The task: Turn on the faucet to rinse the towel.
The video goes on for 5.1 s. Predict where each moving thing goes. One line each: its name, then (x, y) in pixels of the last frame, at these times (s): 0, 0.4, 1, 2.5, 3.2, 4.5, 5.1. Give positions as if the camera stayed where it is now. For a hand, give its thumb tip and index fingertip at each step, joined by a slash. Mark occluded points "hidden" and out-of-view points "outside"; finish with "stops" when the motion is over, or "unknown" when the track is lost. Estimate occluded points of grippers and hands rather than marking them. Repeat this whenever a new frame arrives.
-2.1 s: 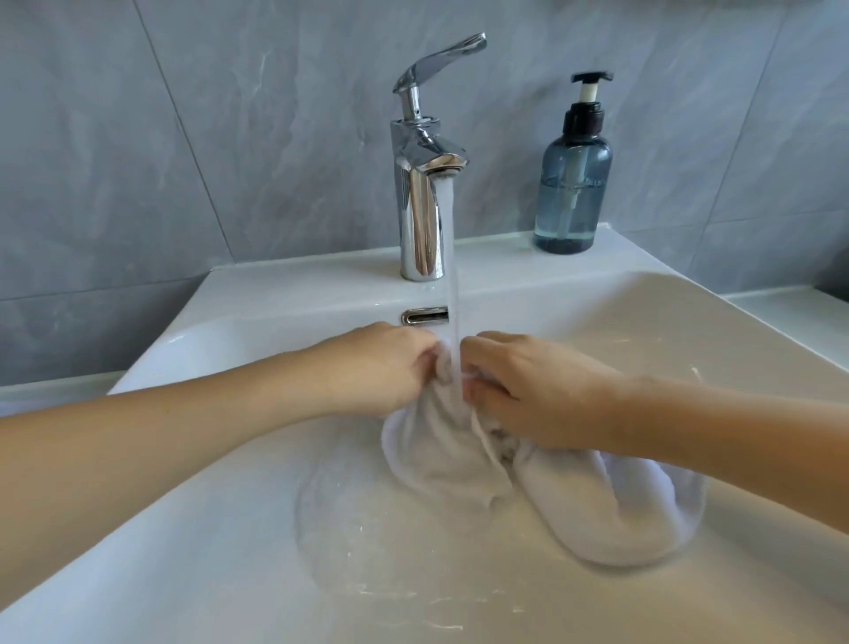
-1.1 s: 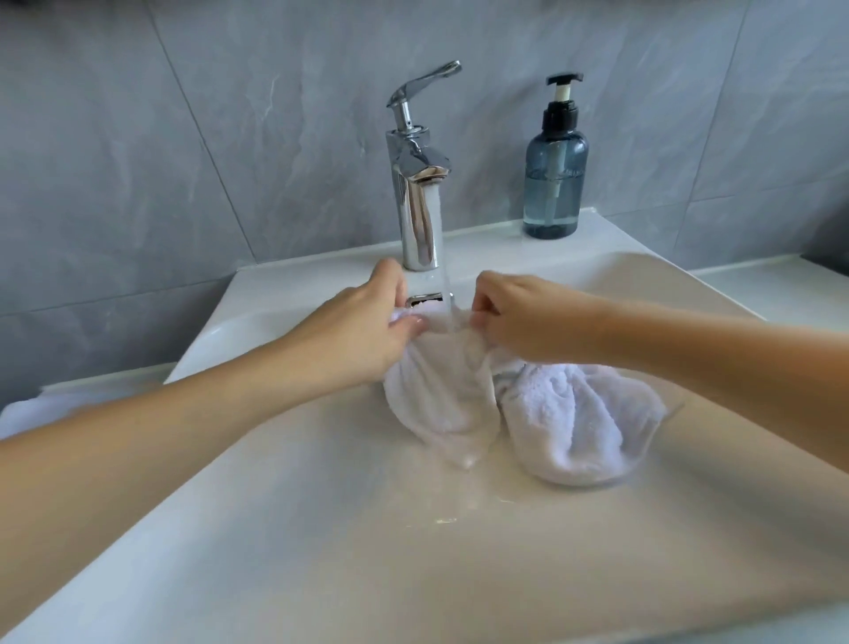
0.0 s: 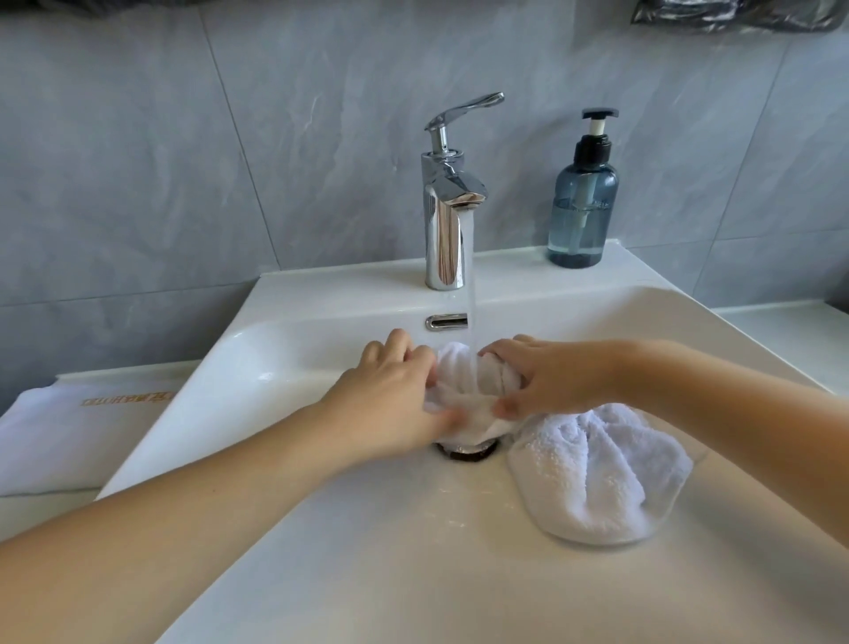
white towel with orange lettering: (557, 445) (540, 442) (534, 441) (532, 455) (524, 447) (490, 458) (520, 472)
left hand: (459, 403)/(425, 389) (398, 340)/(386, 345) (463, 389)/(438, 404) (451, 374)/(432, 395) (501, 451)/(470, 436) (442, 372)/(429, 379) (487, 405)/(456, 419)
right hand: (489, 410)/(474, 353) (486, 409)/(478, 347) (498, 384)/(503, 360) (482, 376)/(497, 376) (501, 345)/(485, 360) (467, 397)/(497, 389) (491, 385)/(509, 386)

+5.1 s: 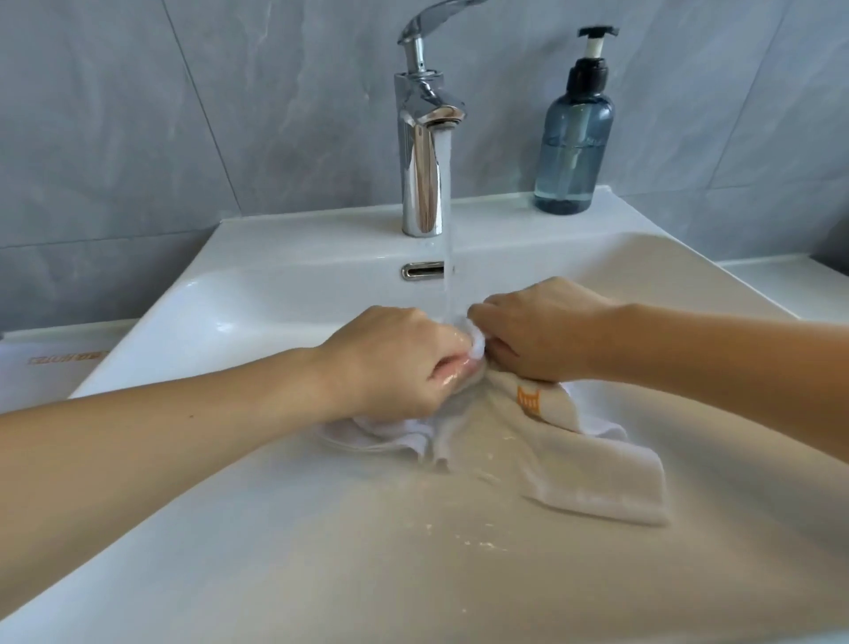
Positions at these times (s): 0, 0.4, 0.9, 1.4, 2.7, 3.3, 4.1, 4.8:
white towel with orange lettering: (497, 425) (506, 444) (476, 430) (514, 468) (472, 476) (478, 475) (438, 457) (441, 467)
left hand: (465, 357)/(431, 371) (477, 386)/(430, 394) (441, 315)/(413, 321) (454, 393)/(500, 432) (424, 332)/(395, 368) (454, 376)/(416, 357) (346, 414)/(383, 426) (357, 387)/(406, 322)
right hand: (470, 337)/(489, 337) (489, 354)/(515, 356) (475, 368)/(482, 328) (504, 388)/(508, 378) (453, 391)/(460, 396) (483, 392)/(504, 386) (490, 389)/(491, 389) (520, 343)/(536, 336)

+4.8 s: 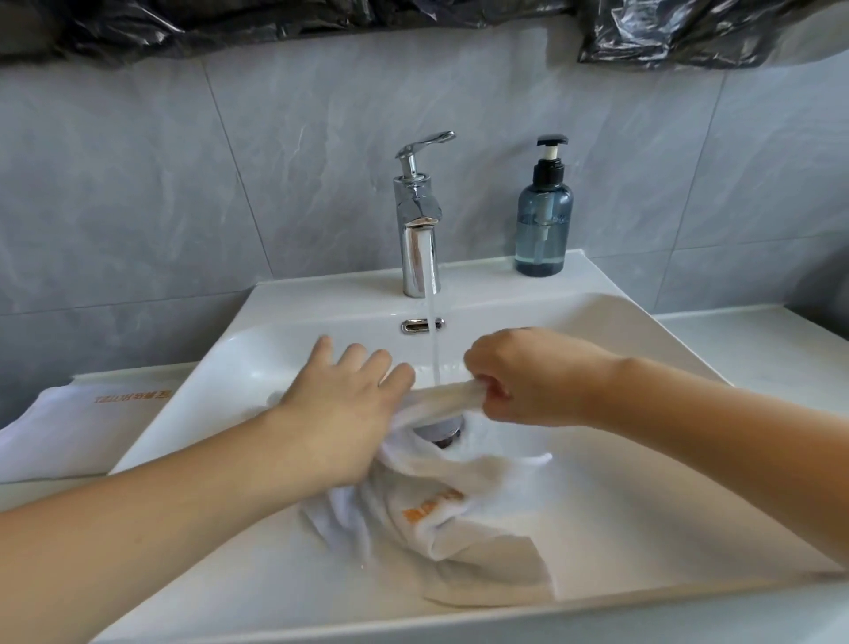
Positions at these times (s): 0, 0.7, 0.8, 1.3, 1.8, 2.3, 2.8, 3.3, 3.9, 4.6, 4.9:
white towel with orange lettering: (424, 491) (419, 477) (422, 478) (431, 480) (430, 475) (424, 459) (449, 462) (443, 457) (444, 445) (426, 436) (425, 439)
left hand: (360, 424)/(400, 371) (431, 384)/(406, 397) (427, 382)/(405, 399) (445, 391)/(421, 408) (440, 388)/(409, 403) (337, 313)/(335, 326) (457, 405)/(427, 377) (428, 391)/(406, 375) (409, 428)/(423, 402) (383, 352)/(371, 359) (398, 360)/(397, 360)
right hand: (489, 389)/(500, 384) (468, 399)/(476, 403) (457, 401)/(466, 401) (462, 396)/(464, 407) (468, 395)/(487, 403) (512, 354)/(524, 359) (487, 358)/(482, 349) (443, 398)/(454, 386) (450, 391)/(449, 360) (441, 378)/(474, 387) (435, 378)/(449, 378)

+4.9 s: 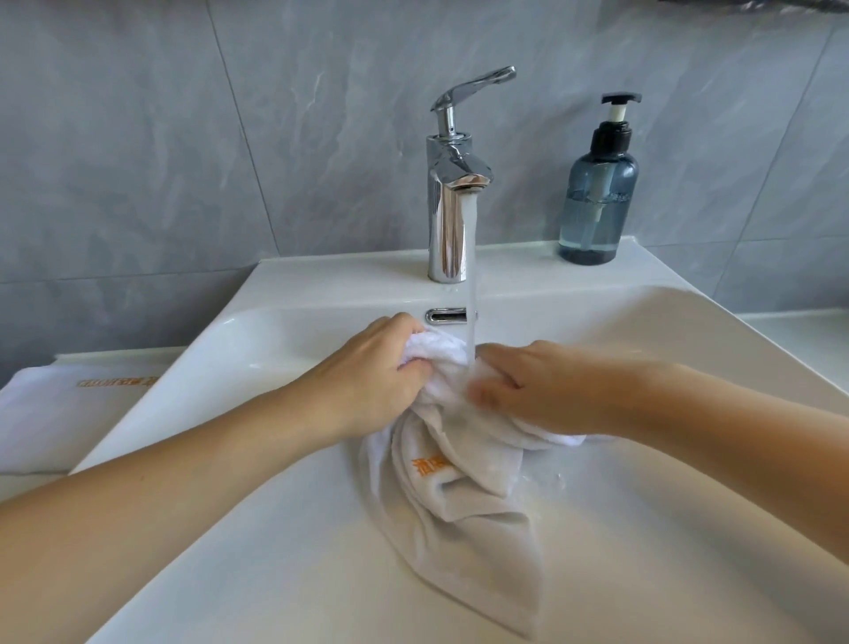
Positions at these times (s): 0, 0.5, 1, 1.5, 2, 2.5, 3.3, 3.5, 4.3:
white towel with orange lettering: (454, 451) (456, 460) (454, 460) (446, 460) (442, 453) (445, 465) (450, 430) (454, 385) (425, 461)
left hand: (423, 355)/(422, 355) (454, 381)/(443, 405) (462, 393)/(467, 422) (435, 379)/(425, 411) (430, 378)/(410, 398) (475, 413)/(445, 421) (450, 375)/(437, 376) (418, 300)/(415, 311) (437, 376)/(431, 389)
right hand: (469, 379)/(483, 379) (486, 376)/(488, 392) (487, 380)/(494, 397) (481, 404)/(511, 409) (479, 411)/(501, 412) (498, 385)/(506, 385) (510, 367)/(492, 361) (557, 325)/(518, 302) (481, 389)/(480, 384)

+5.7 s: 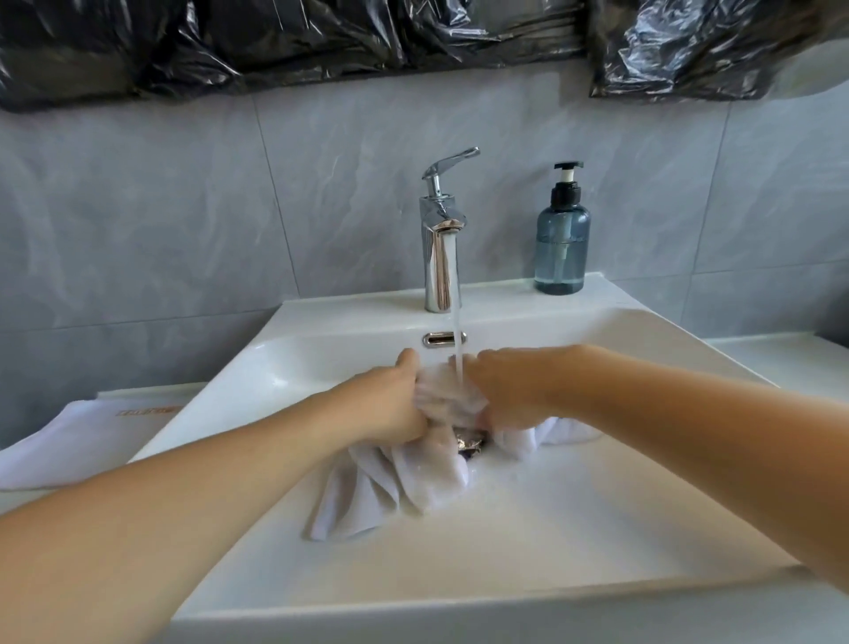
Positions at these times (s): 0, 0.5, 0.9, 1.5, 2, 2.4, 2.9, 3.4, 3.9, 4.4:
white towel with orange lettering: (431, 438) (450, 413) (452, 418) (460, 412) (452, 407) (467, 383) (474, 403) (477, 428) (472, 422) (460, 389)
left hand: (416, 409)/(406, 383) (441, 399)/(435, 381) (441, 399)/(433, 398) (452, 385)/(440, 407) (429, 418)/(407, 431) (418, 376)/(412, 354) (456, 400)/(437, 405) (460, 415)/(445, 425) (407, 391)/(391, 401) (429, 382)/(420, 356)
right hand: (505, 429)/(479, 392) (478, 425)/(474, 389) (485, 417)/(494, 415) (502, 400)/(501, 389) (451, 434)/(475, 416) (482, 393)/(480, 344) (485, 406)/(496, 392) (483, 408)/(497, 412) (488, 413)/(491, 408) (488, 386)/(512, 341)

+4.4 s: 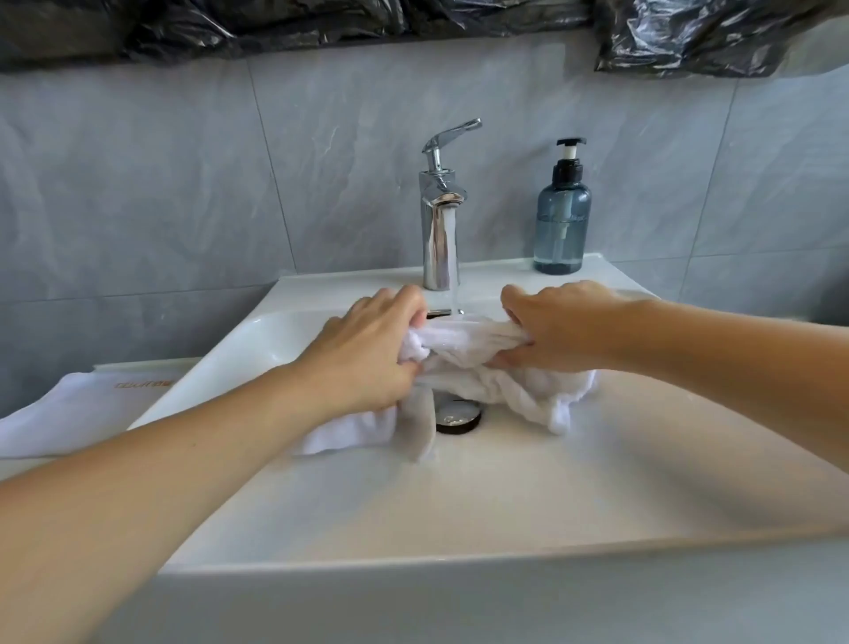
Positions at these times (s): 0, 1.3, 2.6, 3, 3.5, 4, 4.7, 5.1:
white towel with orange lettering: (458, 365) (443, 353) (496, 389) (491, 396) (476, 395) (518, 408) (504, 406) (504, 407)
left hand: (427, 358)/(419, 331) (408, 251)/(397, 288) (413, 259)/(424, 232) (459, 394)/(452, 372) (420, 279)/(418, 268) (431, 349)/(422, 343) (436, 267)/(448, 274) (433, 298)/(452, 286)
right hand: (485, 362)/(510, 319) (460, 266)/(486, 287) (529, 302)/(519, 324) (539, 257)/(537, 268) (572, 266)/(575, 244) (505, 283)/(506, 280) (450, 297)/(471, 316) (482, 263)/(478, 289)

